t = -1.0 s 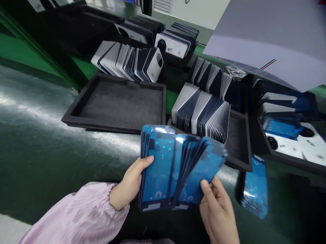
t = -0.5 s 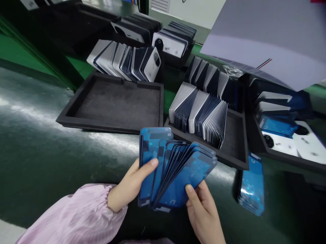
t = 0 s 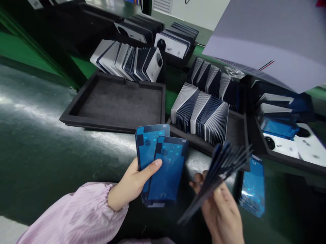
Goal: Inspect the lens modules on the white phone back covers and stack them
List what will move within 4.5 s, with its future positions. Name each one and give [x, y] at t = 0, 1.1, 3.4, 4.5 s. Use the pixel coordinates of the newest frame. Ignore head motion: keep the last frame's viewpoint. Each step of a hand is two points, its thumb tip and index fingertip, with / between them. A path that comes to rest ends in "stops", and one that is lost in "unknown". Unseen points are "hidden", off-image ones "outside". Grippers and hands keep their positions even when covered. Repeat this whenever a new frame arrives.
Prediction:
stack of white phone back covers with blue inner film: [160, 166] [158, 166] [106, 153] [102, 156]
fanned bunch of dark blue phone back covers: [215, 180] [236, 171] hidden hidden
white phone back cover with black lens module: hidden hidden [102, 151] [191, 206]
left hand: [162, 156]/[162, 154] [160, 150]/[171, 150] [111, 164]/[115, 136] [194, 192]/[198, 187]
right hand: [214, 183]/[207, 177] [226, 177]/[224, 175] [167, 183]/[176, 161] unknown

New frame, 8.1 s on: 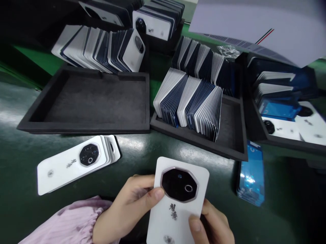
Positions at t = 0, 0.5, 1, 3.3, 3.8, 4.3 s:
white phone back cover with black lens module: [176, 205] [177, 204] [182, 207] [178, 216] [178, 212] [172, 215]
left hand: [166, 188]/[168, 210] [167, 185]/[171, 205] [172, 191]/[169, 217] [174, 216]/[154, 221] [180, 211]/[157, 224] [171, 195]/[153, 215]

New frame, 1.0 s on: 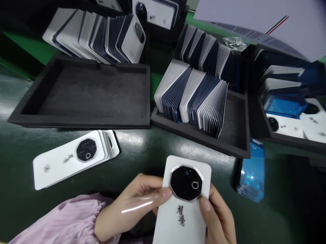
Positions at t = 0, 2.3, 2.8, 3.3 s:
white phone back cover with black lens module: [183, 205] [179, 213] [179, 210] [173, 212]
left hand: [173, 188]/[170, 214] [174, 213]/[154, 218] [181, 210]/[157, 222] [172, 192]/[153, 213]

